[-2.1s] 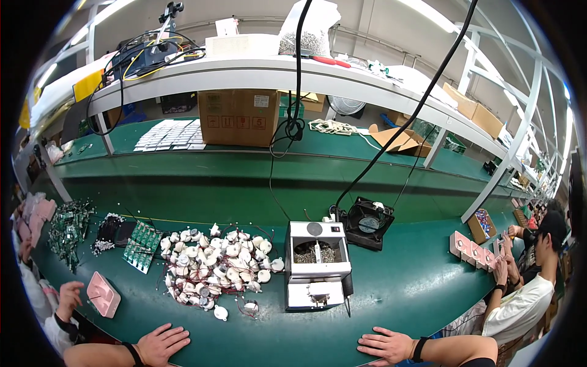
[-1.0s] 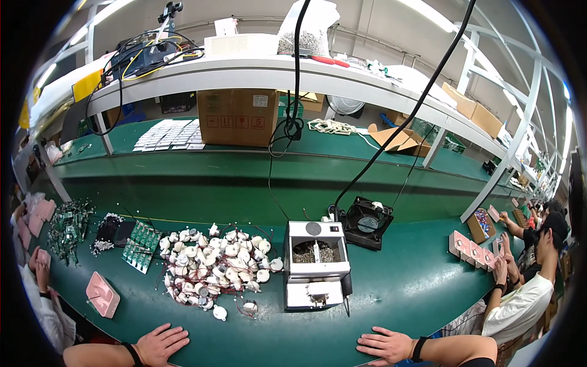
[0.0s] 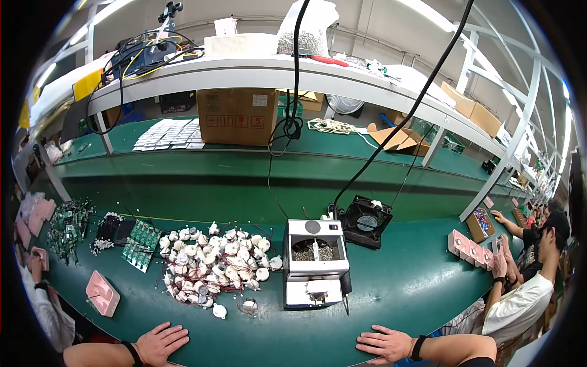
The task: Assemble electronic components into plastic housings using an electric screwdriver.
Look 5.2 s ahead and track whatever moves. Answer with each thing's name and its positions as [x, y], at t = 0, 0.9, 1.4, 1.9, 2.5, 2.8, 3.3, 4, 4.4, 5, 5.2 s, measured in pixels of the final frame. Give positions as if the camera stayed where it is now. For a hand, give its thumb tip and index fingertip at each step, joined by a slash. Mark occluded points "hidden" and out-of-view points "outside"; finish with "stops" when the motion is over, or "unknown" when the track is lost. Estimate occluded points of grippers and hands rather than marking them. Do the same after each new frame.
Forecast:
pink plastic housing with circuit board: [103, 294] [103, 294] [103, 294] [103, 294] [103, 294] [103, 294] [109, 293] [248, 344] [274, 342] stops
small white motor with wires: [219, 311] [219, 311] [219, 311] [219, 311] [219, 311] [219, 311] [219, 311] [219, 311] [219, 311] [195, 312] [185, 321]

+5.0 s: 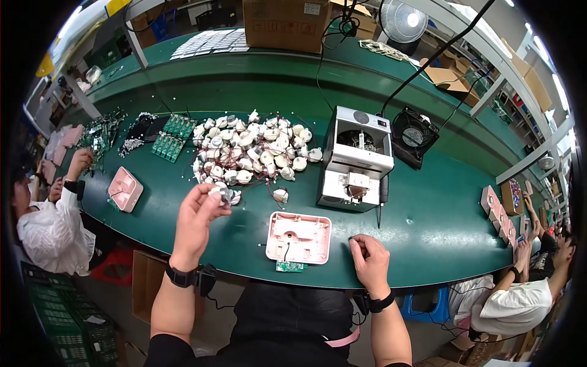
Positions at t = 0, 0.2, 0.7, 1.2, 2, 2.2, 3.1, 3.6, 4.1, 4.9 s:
pink plastic housing with circuit board: [299, 238] [299, 238] [299, 238] [299, 238] [299, 238] [299, 238] [302, 238] [311, 244] [330, 238] [331, 238]
small white motor with wires: [220, 195] [206, 196] [287, 306] [296, 304] [299, 300] [289, 270] [290, 239] [300, 245] [319, 238] [319, 239]
black electric screwdriver: [383, 186] [383, 186] [383, 186] [383, 186] [383, 186] [383, 186] [383, 186] [400, 160] [418, 140] [384, 214]
left hand: [218, 198]/[217, 190] [199, 199]/[206, 186] [283, 313]/[292, 293] [297, 311]/[296, 296] [298, 312]/[302, 294] [291, 286]/[290, 265] [291, 243]/[287, 213] [300, 247]/[290, 214] [320, 244]/[309, 211] [322, 244]/[312, 211]
right hand: [352, 242]/[356, 242] [353, 242]/[356, 241] [306, 306]/[297, 309] [321, 287]/[312, 291] [291, 329]/[289, 321] [308, 316]/[308, 305] [398, 180]/[406, 171] [394, 154]/[390, 154] [403, 120]/[407, 118] [367, 203]/[381, 186]

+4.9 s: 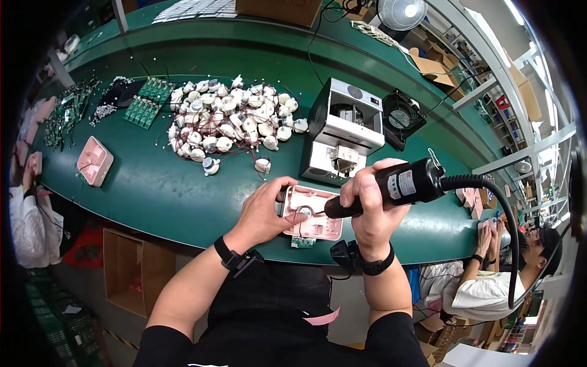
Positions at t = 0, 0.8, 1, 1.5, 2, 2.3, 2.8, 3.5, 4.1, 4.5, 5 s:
pink plastic housing with circuit board: [313, 213] [309, 213] [309, 212] [315, 215] [311, 214] [309, 215] [313, 213] [358, 216] stops
pink plastic housing with circuit board: [94, 161] [94, 161] [94, 161] [94, 161] [94, 161] [94, 161] [94, 161] [109, 171] [203, 200] [257, 208] [301, 216]
pink plastic housing with circuit board: hidden hidden [81, 159] [81, 159] [81, 159] [81, 159] [81, 159] [80, 156] [147, 191] [191, 197] [236, 199]
small white motor with wires: [304, 214] [302, 212] [303, 212] [353, 219] stops
black electric screwdriver: [385, 190] [366, 199] [365, 200] [411, 135] [347, 202] [333, 196] [342, 211] [423, 234] [420, 222] [424, 227] [427, 226]
left hand: [303, 219]/[294, 184] [303, 219]/[294, 183] [302, 219]/[293, 183] [303, 221]/[297, 182] [306, 221]/[299, 183] [306, 222]/[299, 183] [304, 218]/[295, 181] [95, 166]/[91, 156] [170, 205]/[164, 205] [220, 213]/[213, 215] [261, 210]/[250, 210]
right hand: [364, 177]/[378, 162] [334, 190]/[354, 179] [336, 189]/[355, 176] [394, 116]/[405, 109] [341, 183]/[358, 165] [320, 184]/[339, 167] [345, 187]/[362, 169] [424, 214]/[426, 209] [415, 208]/[421, 204] [418, 215]/[424, 209] [418, 214]/[425, 207]

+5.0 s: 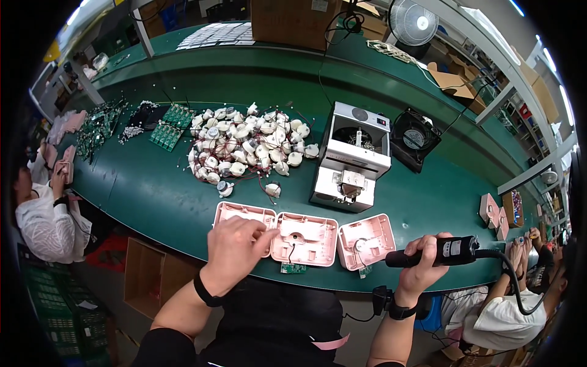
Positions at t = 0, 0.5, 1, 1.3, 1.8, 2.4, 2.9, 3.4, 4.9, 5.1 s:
small white motor with wires: [272, 190] [274, 189] [242, 205] [263, 259] [275, 281] [290, 307] [294, 318] [303, 310] [297, 239] [297, 239]
black electric screwdriver: [433, 253] [433, 253] [436, 249] [435, 278] [325, 289] [368, 291] [370, 291] [372, 290] [442, 224] [425, 164]
left hand: [269, 232]/[259, 231] [274, 199]/[273, 183] [246, 216]/[257, 195] [268, 264]/[281, 252] [302, 317]/[306, 308] [298, 319]/[306, 311] [298, 330]/[310, 318] [301, 323]/[317, 306] [294, 246]/[303, 225] [294, 246]/[303, 223]
right hand: [430, 239]/[439, 232] [431, 238]/[437, 233] [435, 235]/[439, 230] [422, 267]/[431, 255] [297, 309]/[304, 286] [330, 300]/[346, 276] [334, 298]/[351, 275] [336, 297]/[353, 273] [437, 197]/[443, 184] [410, 136]/[413, 138]

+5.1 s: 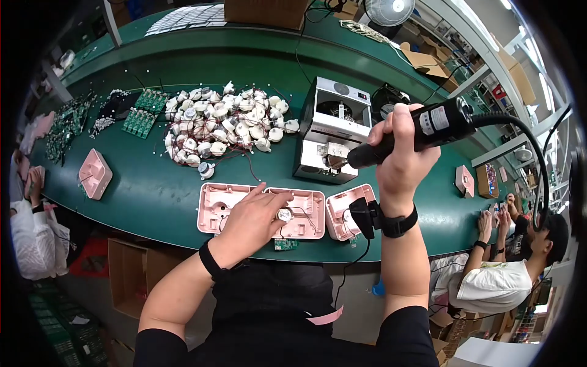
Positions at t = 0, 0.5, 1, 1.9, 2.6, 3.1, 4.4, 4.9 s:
pink plastic housing with circuit board: [297, 215] [299, 214] [297, 215] [296, 215] [291, 220] [287, 222] [331, 216] [352, 210]
small white motor with wires: [284, 215] [286, 214] [286, 215] [346, 210] stops
black electric screwdriver: [413, 133] [384, 178] [347, 190] [401, 126] [326, 187] [315, 189] [433, 238] [444, 231]
left hand: [282, 222]/[289, 198] [285, 223]/[291, 197] [284, 223]/[292, 198] [277, 250]/[282, 192] [281, 242]/[281, 187] [281, 241]/[280, 186] [304, 242]/[317, 192] [326, 239]/[342, 190]
right hand: [398, 108]/[400, 110] [363, 159]/[370, 152] [319, 179]/[335, 170] [387, 104]/[391, 107] [282, 185]/[301, 163] [270, 191]/[288, 170] [429, 223]/[438, 218] [443, 215]/[448, 213]

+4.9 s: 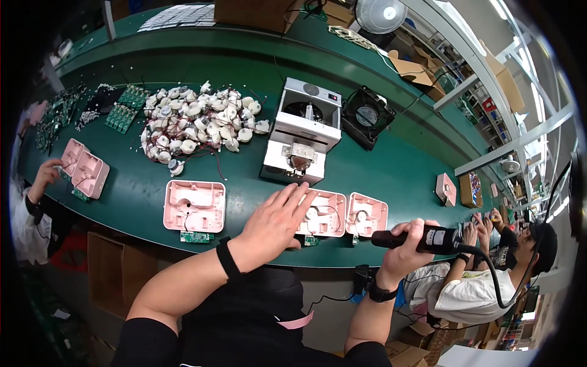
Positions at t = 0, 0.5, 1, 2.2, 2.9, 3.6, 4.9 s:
pink plastic housing with circuit board: [194, 206] [199, 206] [250, 213] [247, 213] [247, 213] [247, 213] [254, 215]
small white motor with wires: [175, 167] [175, 167] [175, 167] [175, 221] [211, 221] [210, 222] [239, 214]
black electric screwdriver: [418, 239] [424, 237] [361, 116] [377, 231] [390, 239] hidden [307, 201]
left hand: [294, 242]/[310, 192] [182, 214]/[165, 186] [225, 214]/[211, 180] [177, 208]/[189, 199] [212, 230]/[218, 205] [215, 231]/[222, 213] [242, 226]/[245, 198]
right hand: [418, 221]/[423, 220] [434, 219]/[444, 208] [348, 95]/[350, 101] [366, 218]/[385, 190] [380, 230]/[392, 203] unknown

